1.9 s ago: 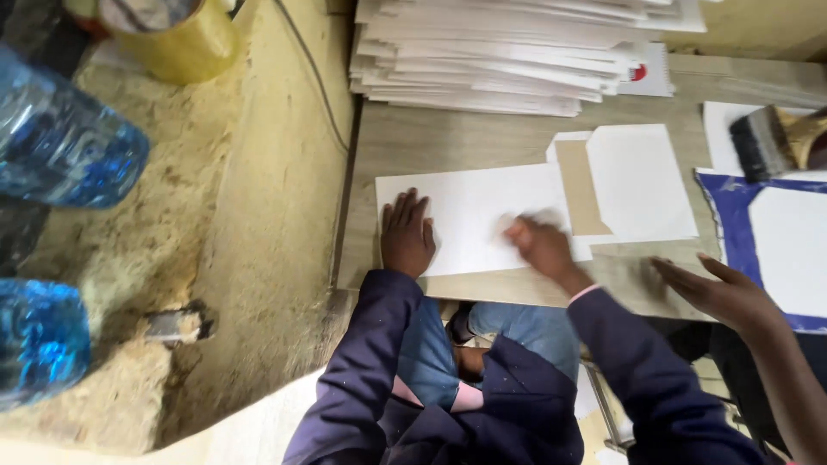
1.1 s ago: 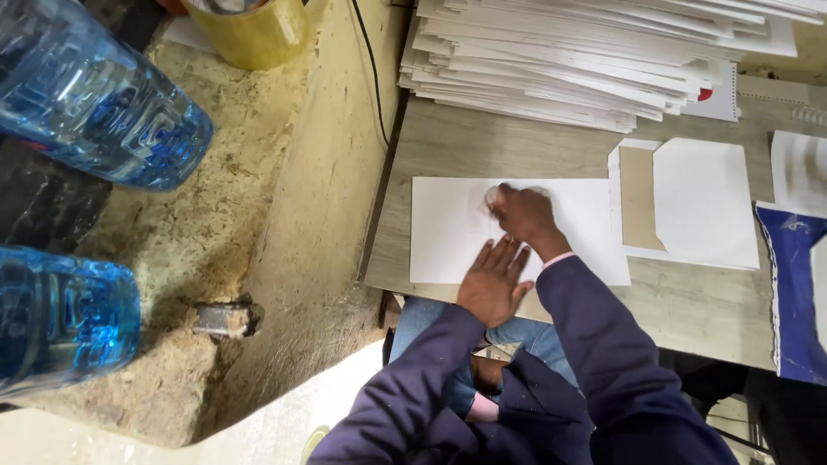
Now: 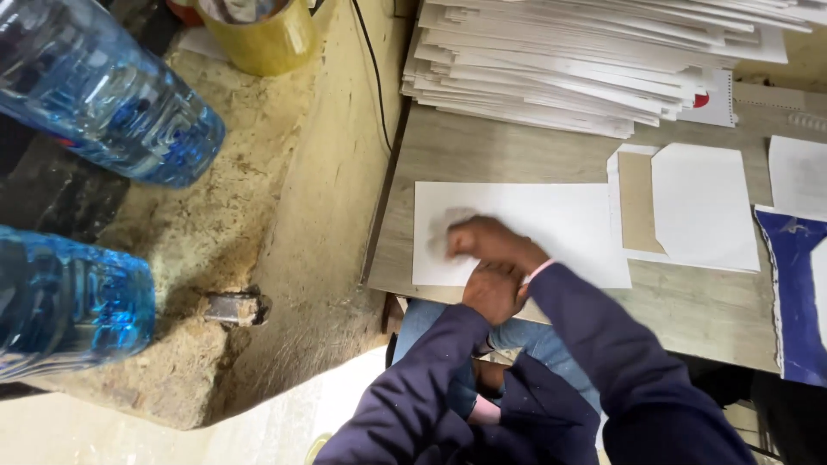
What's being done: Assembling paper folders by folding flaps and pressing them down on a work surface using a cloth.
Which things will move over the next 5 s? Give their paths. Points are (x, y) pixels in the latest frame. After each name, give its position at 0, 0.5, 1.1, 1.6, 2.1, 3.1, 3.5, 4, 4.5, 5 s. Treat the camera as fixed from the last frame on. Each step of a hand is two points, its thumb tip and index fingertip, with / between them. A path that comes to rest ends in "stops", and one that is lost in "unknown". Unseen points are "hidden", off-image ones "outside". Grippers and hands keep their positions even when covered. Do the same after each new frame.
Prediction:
white paper-covered folder: (519, 234) (515, 248) (474, 312) (470, 302) (488, 315) outside outside outside hidden hidden
white folder with brown cardboard panels: (682, 207) (682, 207) (682, 207) (682, 207) (682, 207) (682, 207) (682, 207) (682, 207) (661, 210) (628, 270)
small off-white cloth: (450, 229) (514, 211) (570, 270) (497, 295) (456, 255) (435, 229) (436, 229) (434, 231) (431, 238) (483, 183)
left hand: (540, 288)/(531, 273) (497, 279)/(510, 275) (465, 268)/(452, 241) (460, 263)/(451, 238) (460, 286)/(458, 248) (413, 257)/(414, 252) (415, 257)/(415, 249) (424, 255)/(420, 250) (444, 262)/(434, 251) (506, 193)/(492, 182)
right hand: (451, 253)/(455, 249) (498, 232)/(502, 230) (555, 282)/(570, 278) (541, 277)/(539, 273) (522, 369)/(493, 370) outside outside/(679, 29) (584, 149)/(588, 151) (698, 226)/(739, 233) (681, 294)/(679, 291)

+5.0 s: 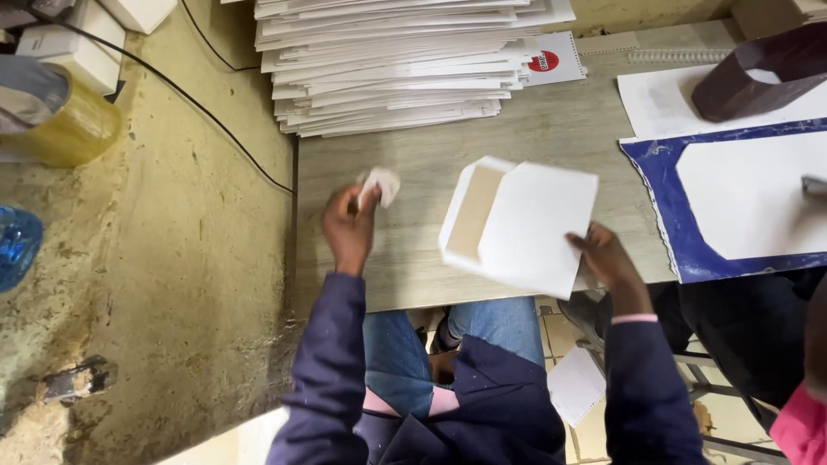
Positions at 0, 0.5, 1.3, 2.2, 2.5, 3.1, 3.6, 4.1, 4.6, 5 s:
white folder with brown cardboard panels: (519, 226) (468, 294) (442, 269) (441, 255) (440, 257) (442, 261) (441, 259) (443, 258) (434, 263) (434, 264)
small off-white cloth: (380, 186) (453, 143) (453, 143) (453, 143) (453, 143) (453, 143) (453, 143) (453, 143) (453, 143) (380, 201)
left hand: (380, 191)/(366, 185) (426, 328)/(430, 324) (351, 289)/(342, 257) (354, 217)/(355, 209) (423, 221)/(418, 202) (428, 233)/(423, 209) (432, 233)/(435, 203) (421, 232)/(414, 211) (377, 230)/(373, 220) (373, 230)/(371, 213)
right hand: (565, 233)/(568, 231) (515, 269)/(503, 255) (567, 225)/(514, 219) (461, 207)/(468, 190) (432, 225)/(442, 193) (434, 228)/(440, 212) (440, 222)/(462, 210) (452, 223)/(489, 200) (448, 227)/(424, 214) (401, 213)/(399, 212)

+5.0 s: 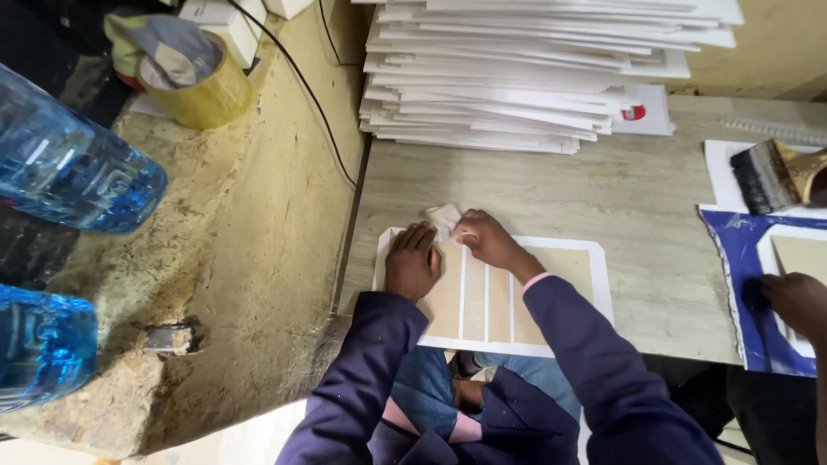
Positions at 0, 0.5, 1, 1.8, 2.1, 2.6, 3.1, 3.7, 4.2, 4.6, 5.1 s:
white folder with brown cardboard panels: (488, 294) (489, 294) (486, 296) (488, 294) (467, 346) (502, 318) (518, 261) (475, 272) stops
small off-white cloth: (445, 220) (523, 217) (431, 218) (521, 175) stops
left hand: (433, 247)/(435, 230) (433, 247)/(434, 237) (432, 252)/(433, 239) (430, 364)/(440, 356) (405, 331)/(394, 322) (459, 324)/(443, 298) (410, 243)/(402, 237) (437, 230)/(443, 215) (467, 248)/(464, 222) (468, 245)/(467, 231) (475, 247)/(480, 231)
right hand: (461, 235)/(459, 234) (529, 239)/(524, 235) (447, 235)/(444, 236) (490, 226)/(498, 205) (483, 269)/(488, 262) (471, 268)/(467, 262) (615, 195)/(616, 184) (465, 245)/(481, 216) (470, 246)/(478, 233) (472, 245)/(490, 226) (480, 246)/(491, 220)

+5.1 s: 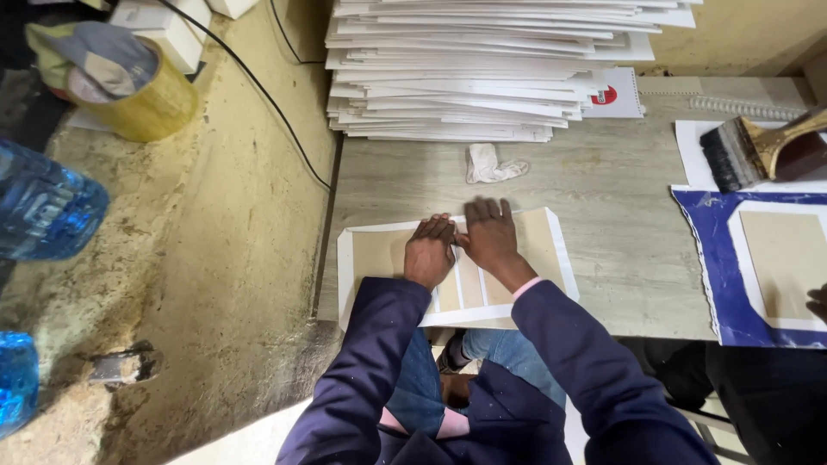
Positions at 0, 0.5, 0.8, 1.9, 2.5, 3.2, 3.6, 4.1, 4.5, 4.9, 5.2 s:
white folder with brown cardboard panels: (455, 270) (457, 270) (456, 272) (456, 276) (440, 278) (437, 279) (440, 281) (444, 279) (441, 282) (432, 331) (456, 316)
small off-white cloth: (491, 165) (491, 165) (491, 165) (456, 206) (448, 219) (357, 207) (379, 212) (549, 225) (529, 177) stops
left hand: (451, 240)/(455, 223) (448, 241)/(456, 226) (447, 244)/(456, 218) (442, 244)/(449, 225) (401, 248)/(406, 231) (401, 252)/(398, 237) (396, 256)/(394, 253) (389, 241)/(380, 224) (382, 328)/(384, 352) (356, 291)/(346, 277) (391, 249)/(386, 226)
right hand: (456, 238)/(466, 212) (471, 233)/(506, 209) (477, 236)/(505, 220) (458, 226)/(460, 221) (456, 243)/(456, 236) (367, 219)/(368, 220) (383, 229)/(382, 230) (556, 238)/(553, 235) (490, 227)/(493, 204) (490, 305)/(496, 308) (515, 207)/(500, 204)

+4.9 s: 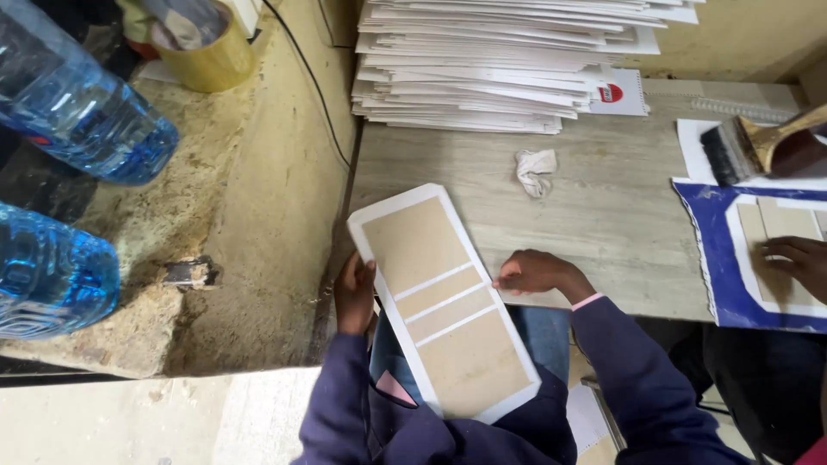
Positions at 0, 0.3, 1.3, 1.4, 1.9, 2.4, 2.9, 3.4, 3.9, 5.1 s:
white folder with brown cardboard panels: (442, 304) (465, 289) (460, 286) (462, 284) (463, 283) (464, 286) (463, 280) stops
left hand: (372, 261)/(362, 250) (407, 222)/(402, 201) (402, 186)/(401, 183) (400, 185)/(399, 184) (397, 193)/(397, 187) (413, 197)/(414, 192) (411, 192)/(411, 188) (427, 213)/(426, 198) (428, 210)/(431, 197) (404, 211)/(412, 206)
right hand: (496, 282)/(502, 286) (523, 189)/(508, 188) (513, 177)/(513, 179) (518, 179)/(513, 181) (517, 181)/(515, 184) (523, 189)/(516, 192) (462, 200)/(466, 180) (435, 211)/(441, 204) (452, 215)/(471, 203) (404, 355)/(413, 354)

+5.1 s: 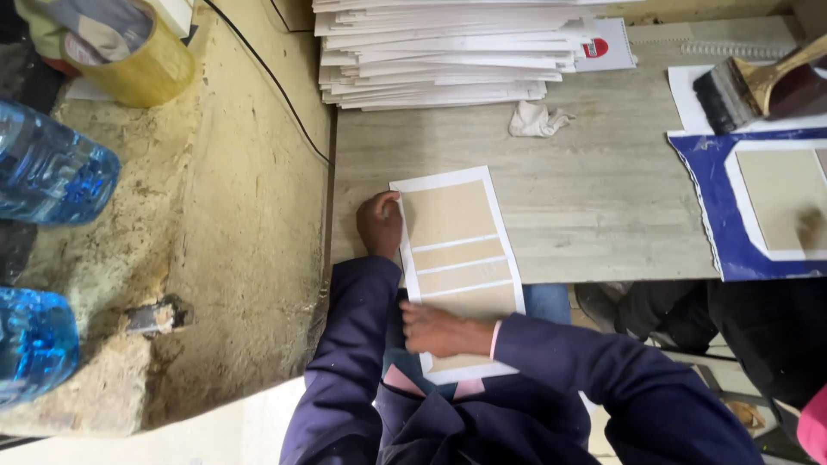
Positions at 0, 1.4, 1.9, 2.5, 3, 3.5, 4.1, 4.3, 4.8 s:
white folder with brown cardboard panels: (457, 267) (454, 281) stops
small off-white cloth: (536, 120) (536, 120) (536, 120) (536, 120) (536, 120) (536, 120) (536, 120) (506, 119) (461, 173)
left hand: (391, 204)/(399, 198) (386, 193)/(386, 189) (382, 199)/(384, 191) (389, 199)/(391, 190) (393, 196)/(398, 190) (422, 204)/(415, 186) (416, 209)/(417, 191) (416, 210)/(418, 195) (410, 216)/(413, 209)
right hand: (408, 353)/(417, 350) (497, 175)/(496, 169) (501, 178)/(495, 181) (503, 174)/(495, 175) (431, 197)/(442, 180) (429, 210)/(428, 203) (473, 188)/(478, 181) (490, 147)/(491, 139) (465, 194)/(464, 193)

